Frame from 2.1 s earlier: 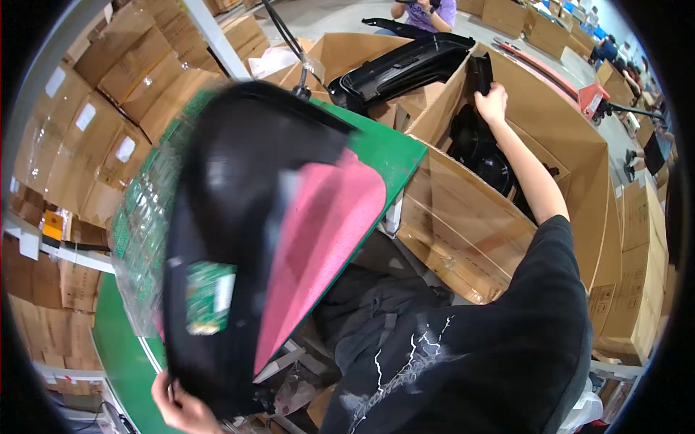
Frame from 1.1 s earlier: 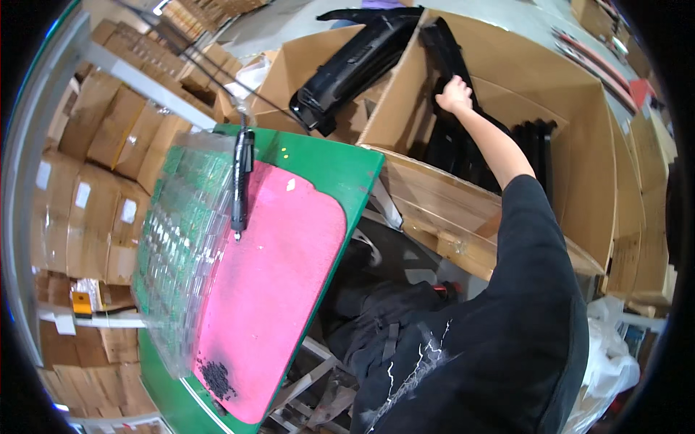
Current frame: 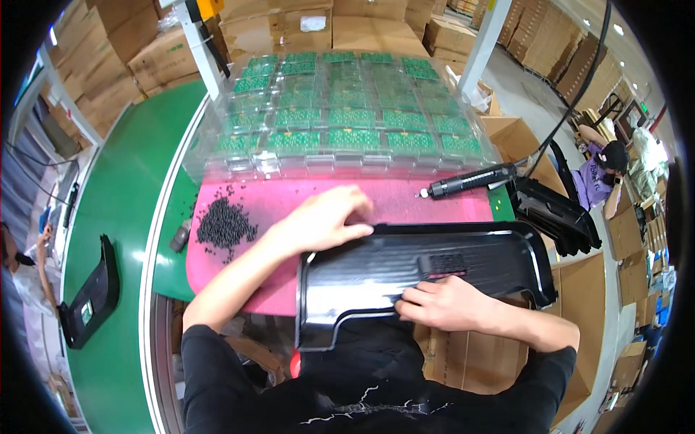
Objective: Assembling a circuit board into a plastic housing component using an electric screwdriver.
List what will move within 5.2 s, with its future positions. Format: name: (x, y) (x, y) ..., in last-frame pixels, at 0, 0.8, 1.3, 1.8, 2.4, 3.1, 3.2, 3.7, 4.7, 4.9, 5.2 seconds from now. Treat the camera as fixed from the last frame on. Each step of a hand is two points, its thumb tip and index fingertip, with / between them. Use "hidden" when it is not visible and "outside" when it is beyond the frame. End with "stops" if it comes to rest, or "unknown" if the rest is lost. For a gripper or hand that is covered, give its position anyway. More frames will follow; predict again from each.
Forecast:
black plastic housing: (418, 271) (388, 267) (383, 264) (378, 267) (376, 273) stops
green circuit board: (419, 68) (419, 68) (421, 84) (420, 71) (397, 216) (400, 253) stops
black electric screwdriver: (472, 180) (472, 180) (472, 180) (472, 180) (472, 180) (472, 180) (472, 180) (472, 180) (482, 179) (488, 169) (463, 146)
left hand: (368, 232)/(363, 213) (341, 231)/(331, 220) (333, 225)/(319, 213) (324, 235)/(307, 217) (361, 239)/(399, 204) (363, 271)/(378, 239) (362, 271)/(377, 239) (364, 271)/(377, 237) (227, 197)/(227, 183) (224, 194)/(226, 185) (223, 189)/(224, 183)
right hand: (414, 312)/(414, 306) (432, 79)/(416, 59) (429, 97)/(418, 74) (421, 75)/(425, 70) (428, 234)/(434, 190) (423, 269)/(428, 237) (423, 269)/(427, 237) (426, 269)/(427, 236) (508, 163)/(507, 157) (511, 144)/(520, 143) (466, 121)/(455, 121)

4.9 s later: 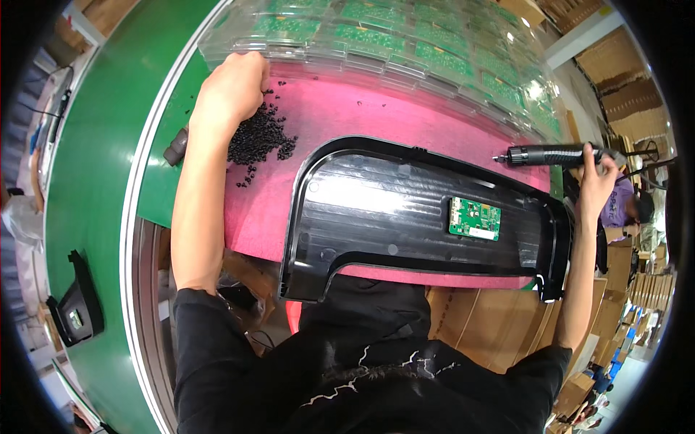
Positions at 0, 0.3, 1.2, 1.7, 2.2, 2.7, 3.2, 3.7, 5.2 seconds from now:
black electric screwdriver: (554, 155) (560, 129) (608, 253) (599, 255) (603, 245) (597, 219) (582, 202) (588, 210) (586, 228)
small bunch of black screws: hidden hidden (489, 209) (492, 207) (487, 203) hidden hidden hidden (474, 209)
left hand: (248, 94)/(254, 83) (249, 87)/(252, 79) (481, 207)/(481, 196) (476, 216)/(478, 201) (475, 198)/(485, 192) (444, 226)/(448, 216) (424, 223)/(426, 216) (424, 223)/(424, 216) (462, 205)/(471, 194)
right hand: (588, 145)/(593, 148) (581, 109)/(564, 101) (653, 299)/(647, 264) (633, 330)/(642, 280) (624, 334)/(634, 263) (627, 229)/(597, 196) (615, 217)/(593, 205) (626, 208)/(585, 185) (616, 335)/(626, 245)

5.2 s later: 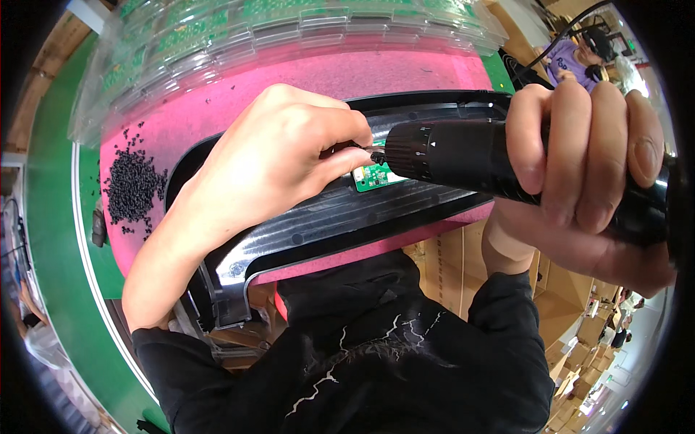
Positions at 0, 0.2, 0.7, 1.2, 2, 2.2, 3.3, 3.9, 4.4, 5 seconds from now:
black electric screwdriver: (516, 161) (505, 151) (494, 111) (476, 76) (514, 154) (511, 162) (505, 169) (551, 151) (539, 136) (531, 148)
small bunch of black screws: (375, 154) (366, 152) hidden hidden (376, 136) (376, 141) (375, 161) hidden hidden hidden
left hand: (357, 155)/(360, 137) (350, 153)/(352, 139) (350, 137)/(346, 125) (341, 84)/(315, 96) (357, 145)/(356, 129) (365, 146)/(357, 134) (359, 170)/(354, 151) (345, 158)/(357, 123) (344, 160)/(357, 129) (339, 159)/(356, 129)
right hand: (638, 313)/(640, 153) (629, 321)/(610, 150) (644, 207)/(503, 70) (533, 23)/(383, 47) (659, 287)/(647, 142) (648, 275)/(568, 138) (649, 298)/(633, 155) (654, 206)/(573, 111) (629, 161)/(545, 97) (631, 193)/(560, 120)

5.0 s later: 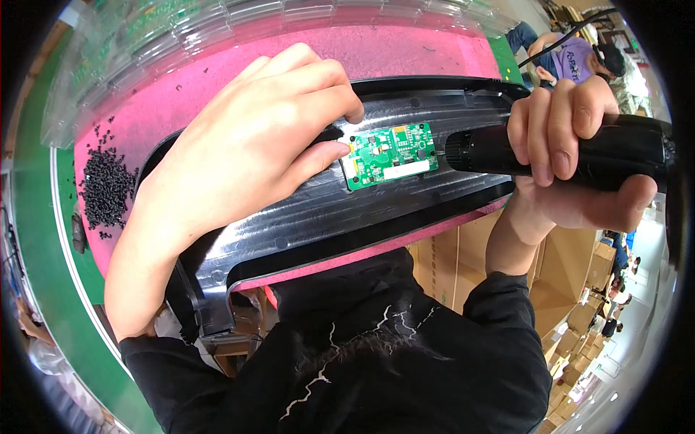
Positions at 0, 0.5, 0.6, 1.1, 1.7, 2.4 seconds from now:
black plastic housing: (342, 190) (342, 190) (342, 190) (331, 171) (358, 151) (337, 130)
green circuit board: (389, 156) (389, 156) (389, 156) (389, 156) (387, 144) (280, 169)
black electric screwdriver: (554, 152) (570, 128) (559, 100) (467, 32) stops
left hand: (326, 150)/(346, 115) (327, 147)/(339, 115) (329, 144)/(338, 114) (326, 143)/(337, 119) (203, 140)/(211, 104) (82, 279)/(77, 254)
right hand: (653, 221)/(589, 125) (651, 143)/(558, 76) (611, 64)/(564, 46) (601, 75)/(574, 29) unknown

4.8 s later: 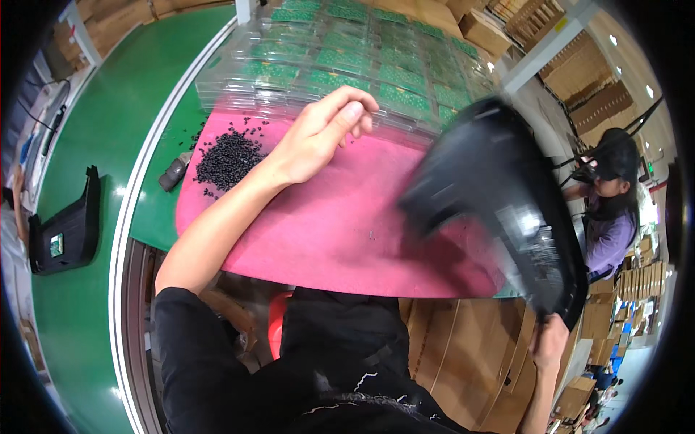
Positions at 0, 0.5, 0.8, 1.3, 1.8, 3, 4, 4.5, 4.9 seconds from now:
black plastic housing: (510, 206) (386, 232) (378, 236) (385, 241) (370, 232) stops
green circuit board: (296, 11) (296, 11) (293, 11) (308, 4) (424, 140) (406, 224) (404, 215) stops
black electric screwdriver: (479, 172) (479, 172) (479, 172) (479, 172) (479, 172) (479, 172) (477, 166) (490, 138) (505, 166)
left hand: (362, 110)/(372, 110) (346, 181)/(349, 165) (355, 180)/(355, 170) (362, 195)/(353, 172) (394, 168)/(412, 151) (370, 234)/(386, 201) (249, 133)/(250, 119) (256, 125)/(260, 117) (399, 164)/(403, 155)
right hand: (535, 327)/(542, 331) (400, 134)/(405, 118) (301, 21)/outside (294, 2)/outside (441, 146)/(461, 87) (428, 248)/(437, 214) (513, 159)/(519, 147) (502, 112)/(485, 105) (569, 154)/(541, 133)

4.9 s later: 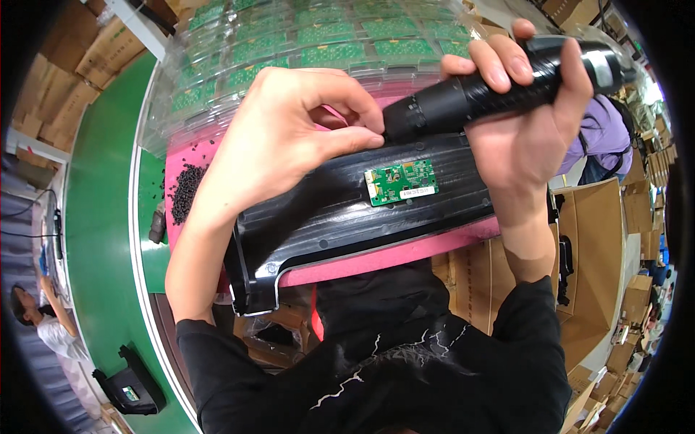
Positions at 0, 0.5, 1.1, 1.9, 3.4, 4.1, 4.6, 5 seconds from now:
black electric screwdriver: (500, 89) (543, 106) (532, 126) (519, 157) (491, 108) (543, 110) (517, 161) (513, 168)
small bunch of black screws: (383, 137) hidden hidden (401, 177) hidden hidden (397, 183) (395, 175)
left hand: (365, 136)/(365, 122) (366, 156)/(379, 140) (372, 172)/(388, 146) (390, 184)/(397, 151) (355, 209)/(350, 199) (363, 199)/(355, 194) (390, 191)/(387, 179) (391, 182)/(384, 171)
right hand: (575, 50)/(529, 31) (512, 95)/(502, 92) (504, 117)/(506, 116) (631, 156)/(598, 118) (455, 77)/(455, 96) (505, 97)/(513, 107) (619, 152)/(583, 119) (631, 172)/(600, 127)

